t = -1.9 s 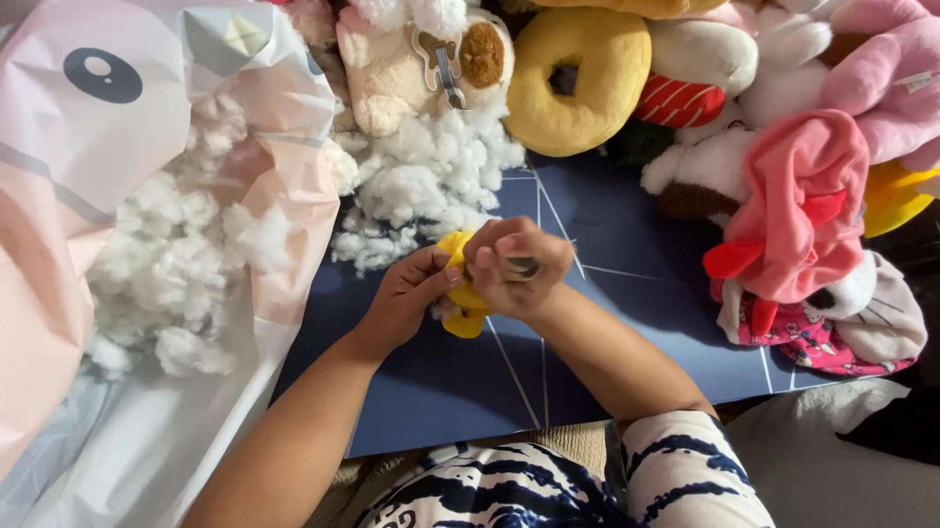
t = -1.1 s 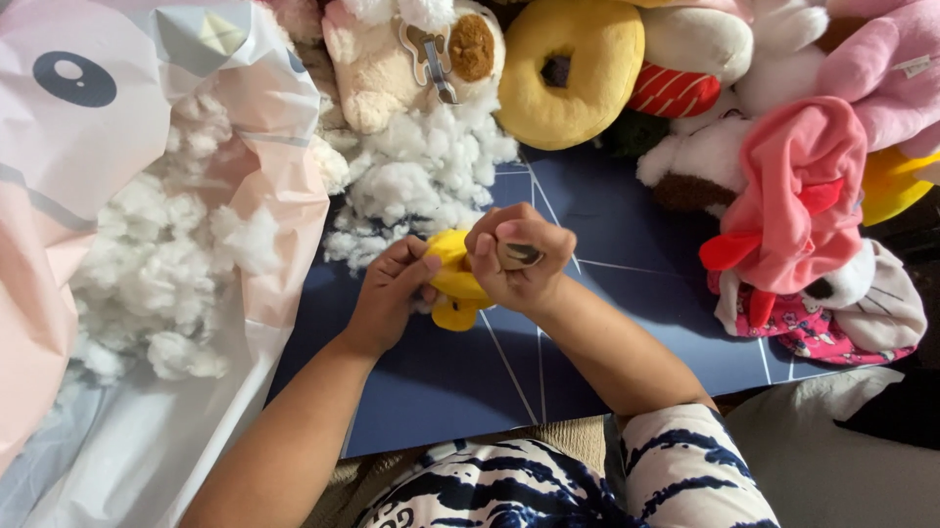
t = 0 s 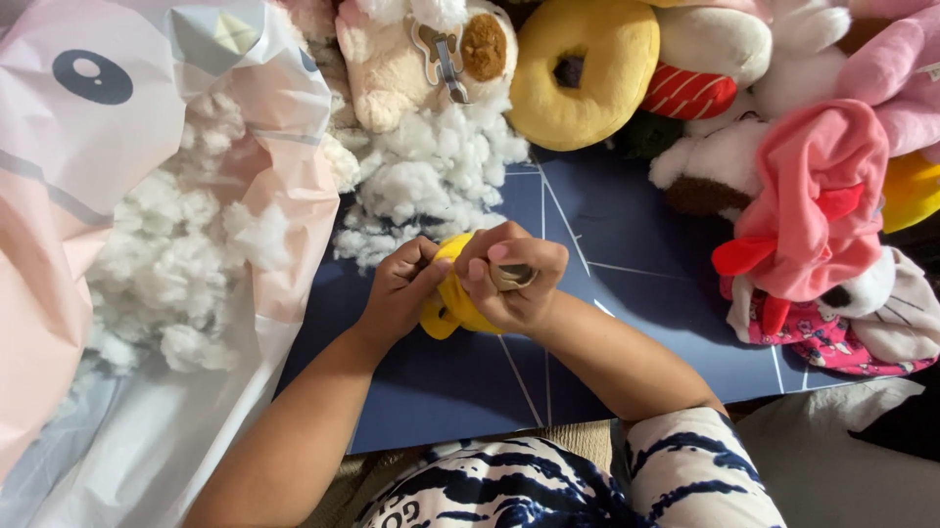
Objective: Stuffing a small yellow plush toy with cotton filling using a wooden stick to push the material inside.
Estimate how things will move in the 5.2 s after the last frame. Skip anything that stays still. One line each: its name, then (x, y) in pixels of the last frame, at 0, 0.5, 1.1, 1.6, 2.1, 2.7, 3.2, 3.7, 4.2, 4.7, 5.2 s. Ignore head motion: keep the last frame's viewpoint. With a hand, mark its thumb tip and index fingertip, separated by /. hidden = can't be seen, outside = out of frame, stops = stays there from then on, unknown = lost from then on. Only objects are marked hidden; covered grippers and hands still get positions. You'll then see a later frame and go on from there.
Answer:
small yellow plush toy: (461, 287) (465, 287) (484, 283) (480, 291) (483, 289) (493, 278) (482, 289) (492, 283) (492, 283) (492, 281) (482, 289)
wooden stick: (502, 274) (510, 258) (535, 236) (537, 265) (537, 267) (556, 246) (526, 259) (556, 246) (553, 253) (569, 241) (518, 234)
right hand: (478, 263)/(502, 256) (484, 241)/(515, 235) (547, 204)/(580, 197) (578, 241)/(623, 236) (569, 240)/(617, 240) (605, 218)/(652, 216) (513, 233)/(542, 225) (667, 200)/(603, 196) (566, 218)/(599, 205) (608, 217)/(659, 204) (505, 208)/(533, 195)

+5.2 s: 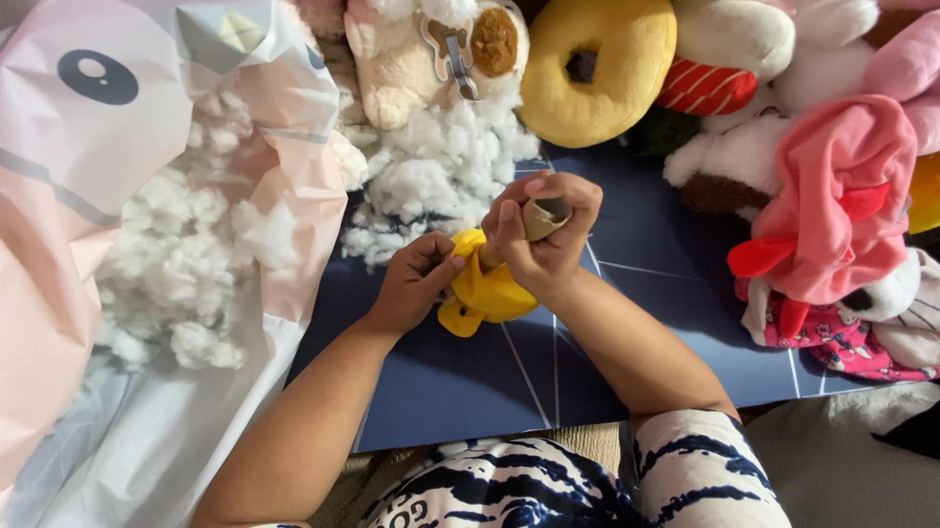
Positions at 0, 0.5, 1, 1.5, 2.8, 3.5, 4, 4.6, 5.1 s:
wooden stick: (523, 232) (520, 234) (524, 228) (521, 227) (482, 302) (484, 197) (474, 204) (594, 183) (611, 203)
right hand: (509, 205)/(538, 192) (520, 206)/(550, 195) (512, 199)/(540, 189) (513, 198)/(540, 187) (450, 299)/(460, 299) (455, 215)/(458, 209) (461, 236)/(455, 233) (584, 214)/(603, 188) (452, 236)/(447, 168)

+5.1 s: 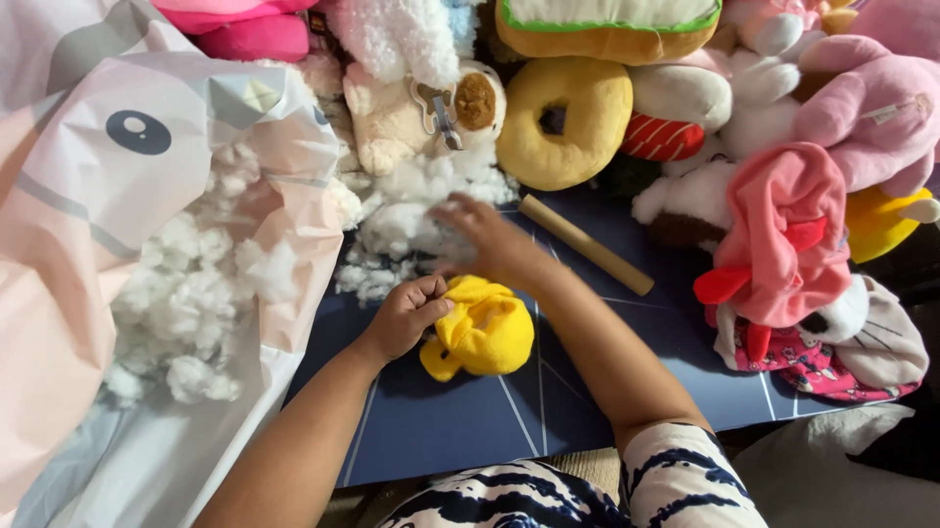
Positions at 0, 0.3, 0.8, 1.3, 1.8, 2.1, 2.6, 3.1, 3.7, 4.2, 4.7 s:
small yellow plush toy: (482, 329) (474, 339) (468, 330) (456, 337) (452, 323) (439, 295) (440, 299) (470, 310) (446, 293) (434, 290) (450, 310)
wad of white cotton filling: hidden (431, 247) (427, 252) (400, 282) (426, 309) (388, 295) (424, 285) (457, 291) (413, 287) (407, 249) (438, 277)
left hand: (452, 300)/(437, 316) (455, 300)/(440, 318) (445, 291)/(437, 305) (424, 271)/(426, 287) (417, 268)/(420, 286) (402, 257)/(399, 265) (409, 262)/(410, 282) (429, 270)/(418, 294) (416, 263)/(425, 276) (408, 249)/(418, 281) (431, 273)/(427, 292)
right hand: (441, 271)/(436, 209) (450, 263)/(438, 234) (440, 251)/(440, 248) (418, 301)/(415, 283) (442, 307)/(438, 294) (424, 297)/(416, 262) (436, 295)/(432, 270) (478, 308)/(487, 306) (421, 300)/(403, 251) (434, 260)/(407, 228) (416, 327)/(459, 309)

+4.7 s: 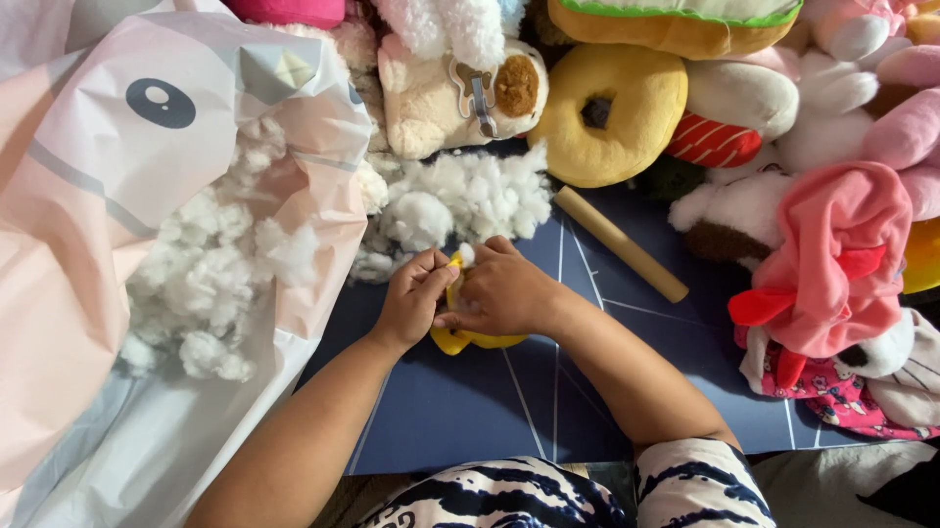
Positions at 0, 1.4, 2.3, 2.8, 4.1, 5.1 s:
small yellow plush toy: (470, 308) (450, 290) (452, 290) (453, 283) (447, 278) (440, 268)
wad of white cotton filling: (461, 274) (441, 281) (446, 284) (451, 298) (457, 274) (426, 276)
left hand: (454, 268)/(448, 287) (418, 244)/(420, 264) (437, 247)/(448, 253) (425, 247)/(434, 230) (416, 231)/(428, 241) (409, 229)/(420, 232)
right hand: (435, 325)/(479, 308) (448, 283)/(429, 245) (442, 278)/(464, 277) (451, 288)/(479, 290) (455, 276)/(434, 252) (425, 302)/(419, 233)

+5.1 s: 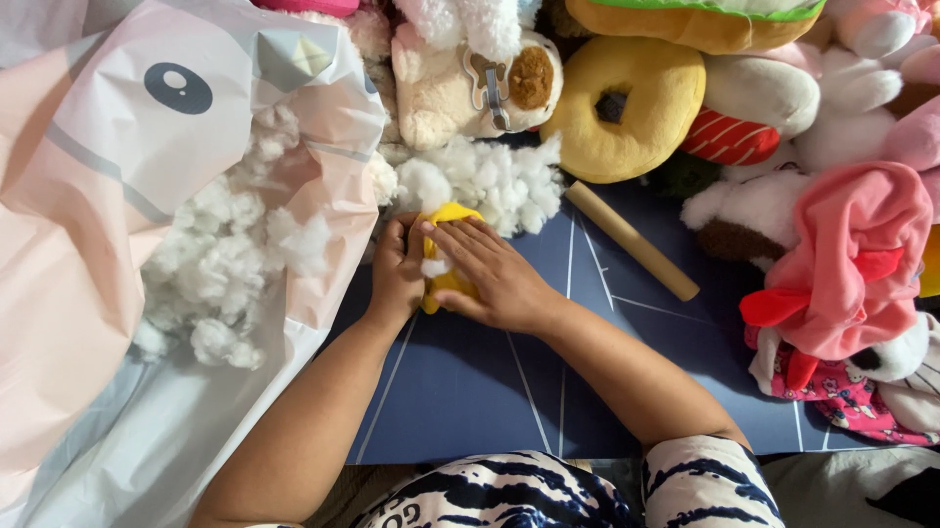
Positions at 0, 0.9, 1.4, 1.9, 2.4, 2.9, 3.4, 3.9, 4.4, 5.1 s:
small yellow plush toy: (448, 260) (455, 263) (455, 282) (499, 304) (496, 300) (508, 296) (502, 275) (500, 285) (499, 285) (508, 288)
wad of white cotton filling: (435, 267) hidden hidden (488, 307) (495, 287) (509, 285) (499, 267) (502, 263) (491, 263) (502, 271)
left hand: (417, 220)/(428, 224) (433, 226)/(439, 232) (460, 242)/(453, 234) (477, 286)/(496, 273) (500, 305)/(476, 295) (517, 342)/(501, 308) (502, 313)/(492, 300) (489, 281)/(487, 276) (486, 284)/(486, 278) (474, 279)/(483, 277)
right hand: (433, 293)/(428, 224) (429, 296)/(433, 285) (444, 280)/(447, 273) (490, 346)/(496, 297) (491, 333)/(503, 307) (509, 335)/(523, 306) (485, 318)/(502, 304) (494, 302)/(505, 298) (495, 335)/(498, 308) (488, 311)/(504, 304)

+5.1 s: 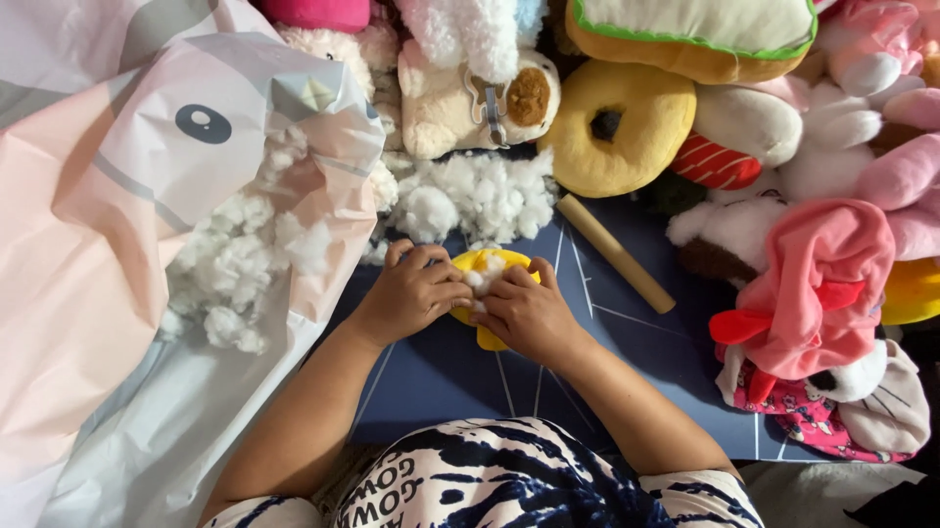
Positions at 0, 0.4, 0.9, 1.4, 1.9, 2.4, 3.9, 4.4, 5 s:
small yellow plush toy: (488, 293) (494, 290) (490, 298) (493, 299) (471, 328) (519, 294) (504, 337) (494, 347) (490, 345)
wooden stick: (615, 254) (615, 254) (615, 254) (615, 254) (615, 254) (612, 249) (571, 308) (554, 318) (552, 322)
wad of white cotton filling: (483, 277) (491, 274) (477, 280) (487, 266) (505, 279) (524, 293) hidden hidden hidden
left hand: (455, 284)/(464, 283) (480, 298)/(480, 289) (486, 310)/(487, 303) (481, 301)/(483, 297) (464, 293)/(473, 292) (486, 304)/(473, 255) (498, 354)/(508, 348) (494, 334)/(496, 320) (485, 331)/(486, 318)
right hand: (469, 312)/(485, 306) (491, 297)/(507, 306) (484, 302)/(482, 304) (494, 299)/(492, 290) (478, 317)/(464, 322) (585, 260)/(606, 218) (543, 306)/(565, 311) (518, 318)/(539, 324) (507, 320)/(532, 331)

